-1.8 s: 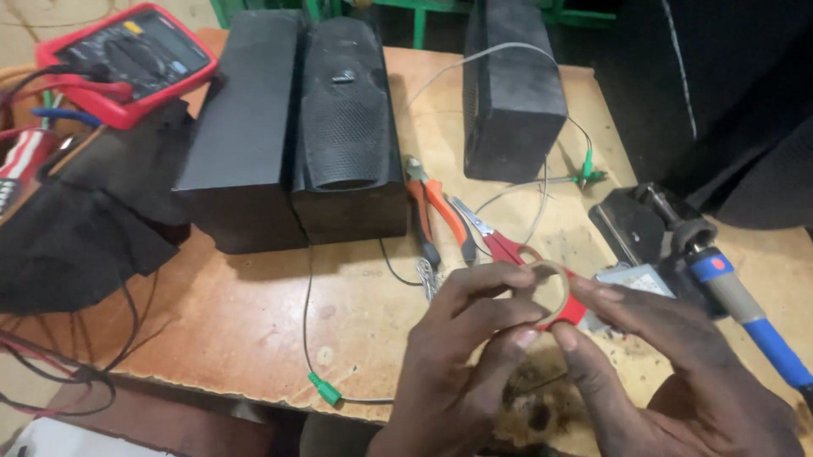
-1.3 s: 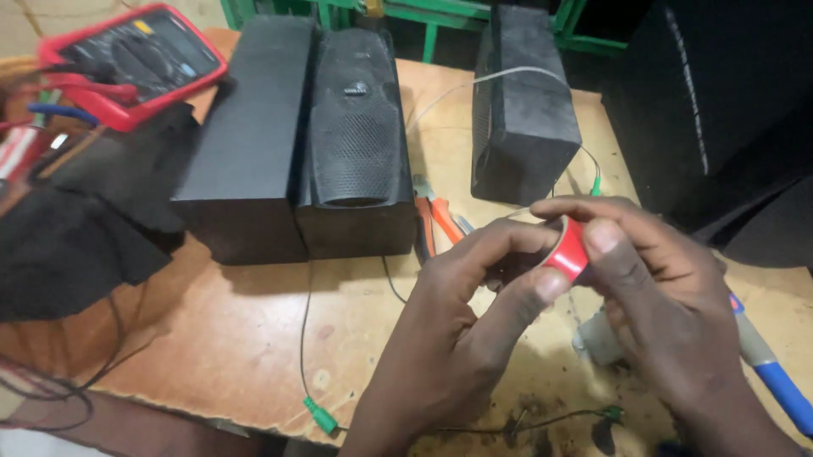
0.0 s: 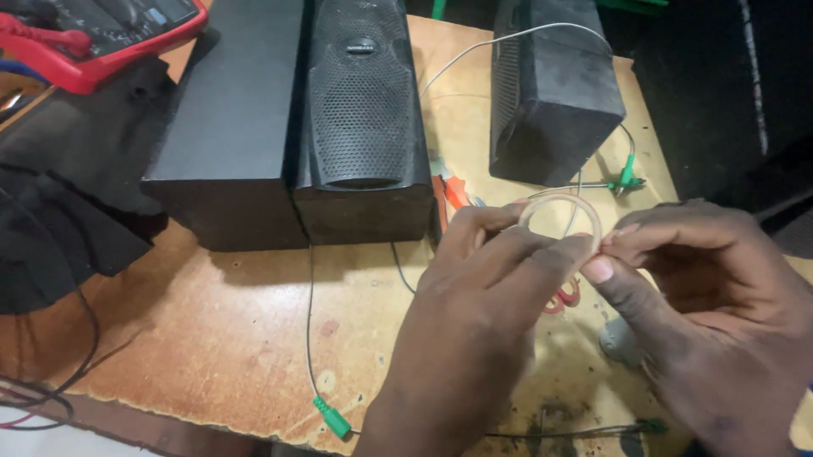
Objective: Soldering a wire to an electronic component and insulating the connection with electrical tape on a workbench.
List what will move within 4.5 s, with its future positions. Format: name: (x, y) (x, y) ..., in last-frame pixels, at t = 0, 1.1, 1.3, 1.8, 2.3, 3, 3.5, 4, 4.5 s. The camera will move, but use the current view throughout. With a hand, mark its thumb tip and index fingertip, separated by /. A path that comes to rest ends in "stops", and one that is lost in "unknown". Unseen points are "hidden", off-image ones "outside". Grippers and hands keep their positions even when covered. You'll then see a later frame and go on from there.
red electrical tape roll: (560, 228) (571, 229) (597, 239) (578, 261) (548, 251) (540, 257) (559, 271) (548, 281) hidden
red-handled scissors: (560, 294) (560, 294) (560, 294) (560, 294) (550, 285) (585, 274) (675, 291) (641, 291) (594, 265)
piece of red tape: hidden hidden hidden hidden hidden hidden hidden (588, 215) (485, 199)
left hand: (556, 273)/(587, 232) (574, 270)/(598, 236) (563, 290)/(600, 265) (603, 300)/(570, 313) (548, 247)/(543, 233) (571, 264)/(582, 229) (597, 286)/(614, 207) (567, 298)/(610, 215) (474, 290)/(504, 199)
right hand: (591, 266)/(626, 247) (608, 250)/(621, 242) (642, 257)/(641, 269) (709, 301)/(682, 305) (544, 300)/(561, 276) (592, 298)/(576, 265) (709, 339)/(641, 253) (682, 334)/(621, 262) (622, 298)/(611, 270)

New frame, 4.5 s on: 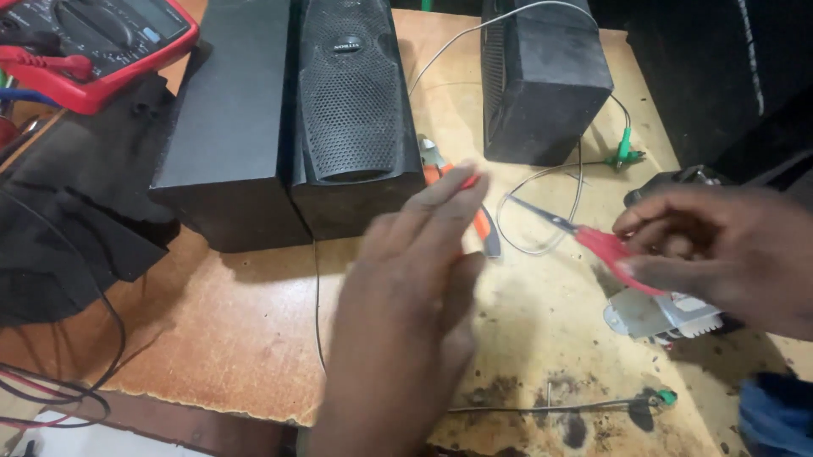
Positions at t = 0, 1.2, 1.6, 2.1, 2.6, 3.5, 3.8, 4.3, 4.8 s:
red-handled scissors: (594, 241) (541, 248) stops
piece of red tape: (469, 182) (651, 164) (766, 230) (735, 335) (736, 334) (657, 316) (668, 321) (708, 303) (688, 278)
thin cable with green plug: (664, 397) (664, 397) (704, 384) (681, 320) (682, 298) (651, 258) (698, 292) (684, 316) (694, 318)
left hand: (466, 271)/(487, 181) (614, 324)/(597, 260) (669, 379)/(684, 389) (652, 313)/(664, 323) (637, 304)/(645, 306) (652, 312)/(632, 272) (680, 325)/(666, 302) (671, 313)/(677, 325) (660, 302)/(656, 320)
right hand: (624, 272)/(613, 245) (664, 170)/(658, 193) (728, 266)/(747, 265) (751, 339)/(695, 358) (719, 331)/(735, 331) (685, 366)/(791, 277) (677, 336)/(662, 343) (737, 319)/(711, 306) (706, 294)/(695, 287)

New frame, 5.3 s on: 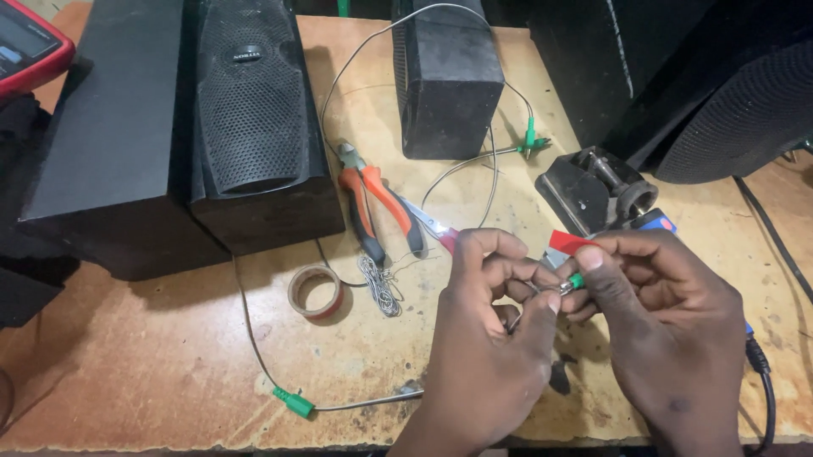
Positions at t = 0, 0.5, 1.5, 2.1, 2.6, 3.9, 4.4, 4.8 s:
piece of red tape: (569, 242) (569, 297) (556, 269) (570, 268) (578, 278) (589, 287) (572, 287) (555, 284)
thin cable with green plug: (574, 282) (568, 260) (562, 250) (575, 257) (583, 261) (597, 270) (592, 291) (579, 295)
left hand: (557, 289)/(527, 251) (542, 295)/(529, 264) (548, 299)/(533, 265) (560, 279)/(540, 257) (560, 271)/(516, 247) (574, 299)/(564, 267) (577, 283)/(546, 278) (558, 285)/(521, 278)
right hand: (584, 252)/(580, 254) (590, 297)/(589, 307) (568, 276)/(567, 275) (589, 284)/(582, 283) (599, 288)/(591, 289) (642, 304)/(603, 289) (603, 288)/(597, 281) (565, 308)/(585, 290)

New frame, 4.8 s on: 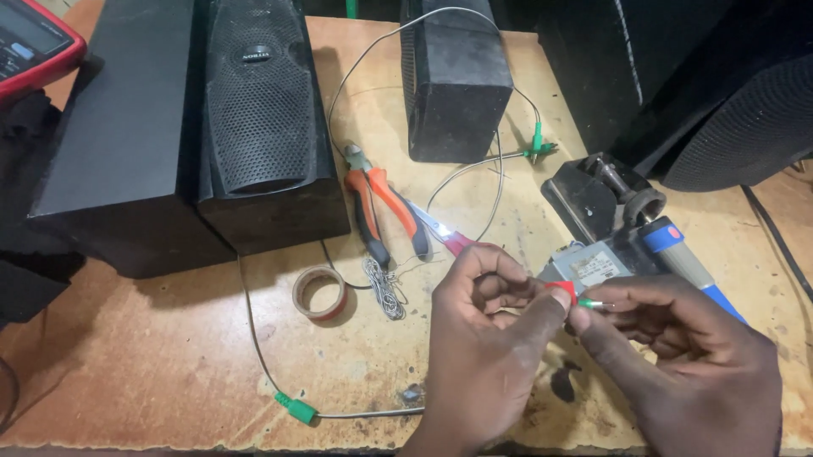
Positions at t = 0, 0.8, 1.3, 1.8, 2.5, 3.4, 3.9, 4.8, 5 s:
piece of red tape: (563, 292) (565, 287) (561, 314) (576, 314) (583, 311) (567, 331) (571, 325) (563, 323) (561, 327)
thin cable with green plug: (587, 303) (560, 297) (557, 314) (579, 314) (597, 315) (582, 330) (586, 323) (583, 321) (576, 324)
left hand: (566, 293)/(528, 284) (546, 301)/(529, 239) (550, 324)/(528, 252) (559, 311)/(583, 301) (574, 303)/(582, 311) (551, 328)/(554, 331) (542, 327)/(549, 333) (531, 310)/(544, 324) (543, 313)/(543, 339)
right hand: (572, 316)/(593, 298) (571, 311)/(573, 295) (574, 319)/(566, 319) (590, 318)/(582, 301) (592, 317)/(619, 300) (581, 347)/(591, 311) (589, 328)/(603, 306) (583, 325)/(594, 304) (571, 330)/(581, 311)

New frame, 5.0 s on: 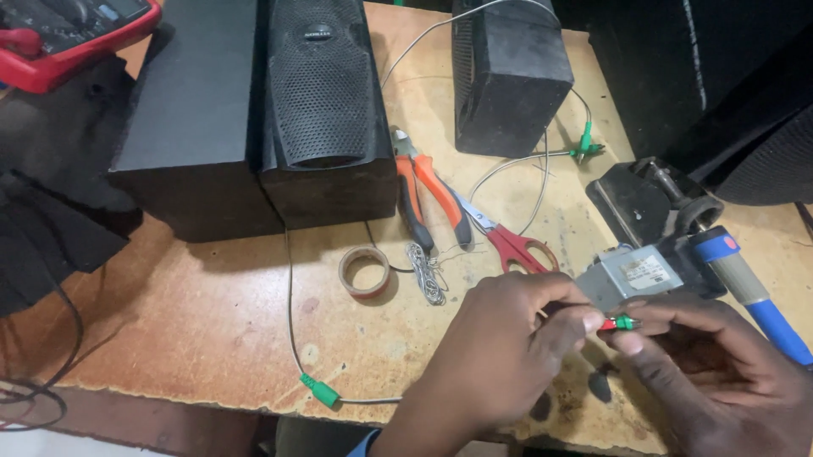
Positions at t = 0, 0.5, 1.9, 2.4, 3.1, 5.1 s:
piece of red tape: (607, 325) hidden hidden (665, 439) (643, 431) hidden
thin cable with green plug: (624, 324) (657, 324) outside (702, 445) (669, 415) outside
green plug sleeve: (320, 391) (320, 391) outside outside outside outside
left hand: (594, 309)/(588, 335) (575, 313)/(589, 311) outside/(730, 455) outside/(649, 449) outside/(627, 453) outside
right hand: (615, 330)/(627, 312) (628, 316)/(627, 302) (710, 438)/(703, 410) (639, 440)/(641, 386) (649, 402)/(646, 368) (598, 441)/(622, 453)

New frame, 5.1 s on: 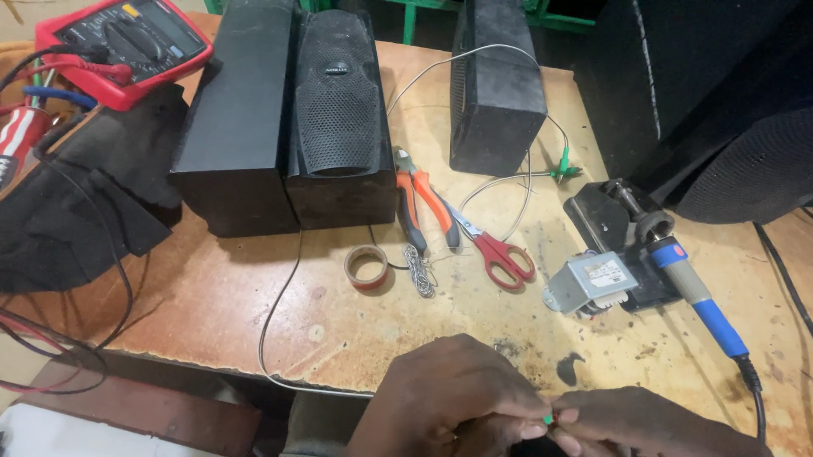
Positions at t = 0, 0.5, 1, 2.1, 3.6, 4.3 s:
thin cable with green plug: (550, 418) (563, 422) (558, 421) (551, 421) (535, 285) (519, 270)
green plug sleeve: (545, 419) (556, 423) (553, 422) (540, 419) (533, 285) (511, 270)
left hand: (537, 409)/(546, 415) (542, 420)/(551, 422) (546, 436)/(551, 430) (544, 403)/(507, 436) (488, 300)/(520, 282) (506, 277)/(505, 266)
right hand: (559, 418)/(579, 428) outside/(567, 399) unknown

